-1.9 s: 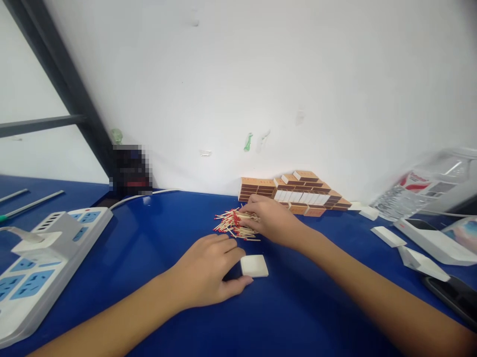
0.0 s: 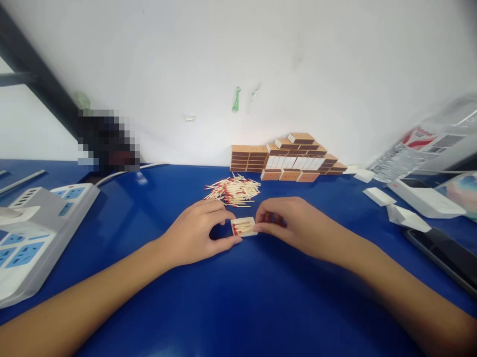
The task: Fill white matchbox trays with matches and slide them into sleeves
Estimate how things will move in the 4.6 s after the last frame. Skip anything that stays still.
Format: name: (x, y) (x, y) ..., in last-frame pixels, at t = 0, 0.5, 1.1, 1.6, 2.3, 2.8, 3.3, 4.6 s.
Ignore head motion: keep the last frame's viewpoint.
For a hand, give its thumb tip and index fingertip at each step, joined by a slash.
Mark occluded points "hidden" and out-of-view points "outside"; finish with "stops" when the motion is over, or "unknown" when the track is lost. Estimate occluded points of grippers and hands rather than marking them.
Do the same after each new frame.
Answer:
bunch of red-tipped matches: hidden hidden hidden (231, 187) (243, 194) (240, 224) (243, 226) (245, 233)
right hand: (256, 224)/(259, 228) (247, 227)/(248, 231) (248, 220)/(250, 225) (229, 189)/(233, 190) (239, 198)/(246, 202) (247, 226)/(244, 224) (260, 221)/(255, 224) (250, 229)/(251, 232)

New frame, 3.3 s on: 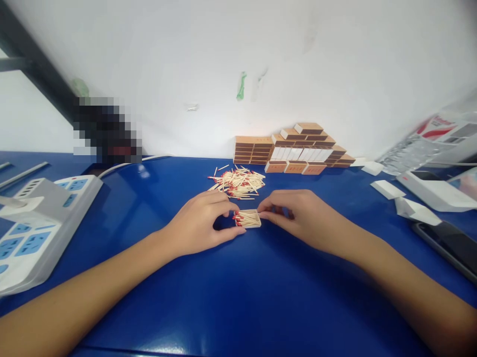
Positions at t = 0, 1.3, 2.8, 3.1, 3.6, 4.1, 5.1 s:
right hand: (264, 213)/(259, 216) (255, 221)/(256, 224) (250, 224)/(245, 225) (246, 224)/(248, 224) (252, 221)/(251, 224) (250, 222)/(247, 226) (258, 229)/(247, 236)

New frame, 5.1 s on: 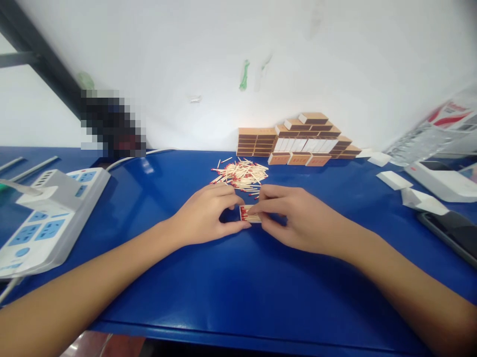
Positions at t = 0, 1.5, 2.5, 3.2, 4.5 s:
white matchbox tray: (251, 213) (254, 208) (256, 219) (256, 220) (244, 185)
left hand: (251, 225)/(245, 212) (248, 219)/(244, 203) (254, 231)/(248, 216) (253, 231)/(247, 216) (242, 198)/(234, 186)
right hand: (261, 217)/(250, 224) (282, 188)/(270, 190) (265, 216)/(269, 220) (260, 215)/(270, 221) (365, 114)/(362, 137)

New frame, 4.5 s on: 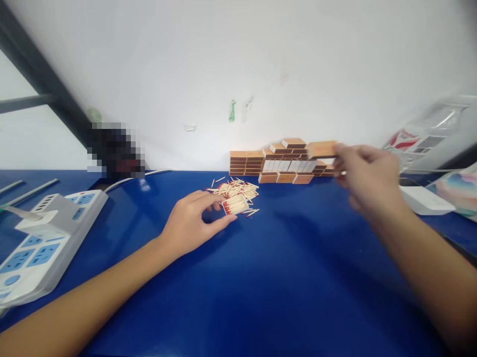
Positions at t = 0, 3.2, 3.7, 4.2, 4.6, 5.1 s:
brown matchbox sleeve: (322, 150) (252, 151) stops
white matchbox tray: (370, 197) (370, 197) (370, 197) (370, 197) (323, 198) (257, 244)
left hand: (233, 217)/(226, 206) (221, 203)/(222, 194) (225, 207)/(225, 198) (230, 213)/(228, 204) (234, 221)/(231, 209) (252, 267)/(247, 235)

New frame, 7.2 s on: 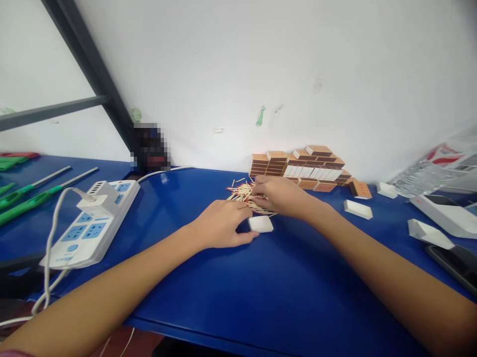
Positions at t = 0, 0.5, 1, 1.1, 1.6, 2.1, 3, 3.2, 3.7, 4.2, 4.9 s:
white matchbox tray: (261, 224) (263, 224) (265, 230) (265, 228) (264, 228) (269, 233) (270, 234) (269, 233) (274, 244) (275, 247) (268, 232)
bunch of red-tipped matches: (253, 195) (275, 204) (269, 227) (267, 227) (265, 228) (268, 232) (269, 235) (268, 234) (272, 245) (272, 247) (267, 233)
bunch of red-tipped matches: hidden hidden hidden hidden hidden hidden hidden hidden hidden (262, 210) (272, 216)
left hand: (256, 233)/(248, 223) (259, 234)/(252, 223) (262, 238)/(254, 228) (262, 237)/(252, 228) (261, 237)/(254, 228) (264, 241)/(257, 231) (264, 246)/(257, 236) (263, 243)/(254, 234) (267, 255)/(260, 242) (268, 258)/(260, 244) (263, 243)/(254, 233)
right hand: (256, 198)/(260, 203) (278, 208)/(278, 210) (273, 230)/(272, 232) (272, 229)/(270, 230) (278, 231)/(276, 234) (268, 222)/(272, 227) (279, 218)/(285, 223) (278, 230)/(280, 236) (278, 214)/(277, 214) (271, 215)/(273, 216) (280, 214)/(283, 219)

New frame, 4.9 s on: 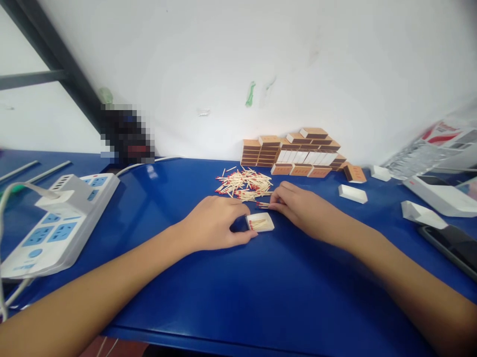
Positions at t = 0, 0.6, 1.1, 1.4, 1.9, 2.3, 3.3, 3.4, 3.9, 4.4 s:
bunch of red-tipped matches: (265, 205) (260, 219) (258, 214) (258, 213) (258, 218) (261, 225) (261, 224) (261, 226) (261, 225) (258, 221)
left hand: (255, 233)/(246, 224) (253, 230)/(246, 219) (253, 226)/(244, 216) (253, 224)/(242, 216) (256, 232)/(245, 222) (256, 236)/(251, 223) (255, 234)/(245, 226) (255, 234)/(245, 226) (255, 234)/(249, 225) (253, 230)/(247, 220)
right hand: (273, 203)/(276, 207) (267, 220)/(268, 219) (281, 211)/(284, 220) (282, 211)/(278, 213) (272, 217)/(273, 221) (275, 206)/(275, 207) (268, 217)/(265, 225) (269, 216)/(264, 224) (269, 194)/(270, 195) (274, 197)/(278, 201)

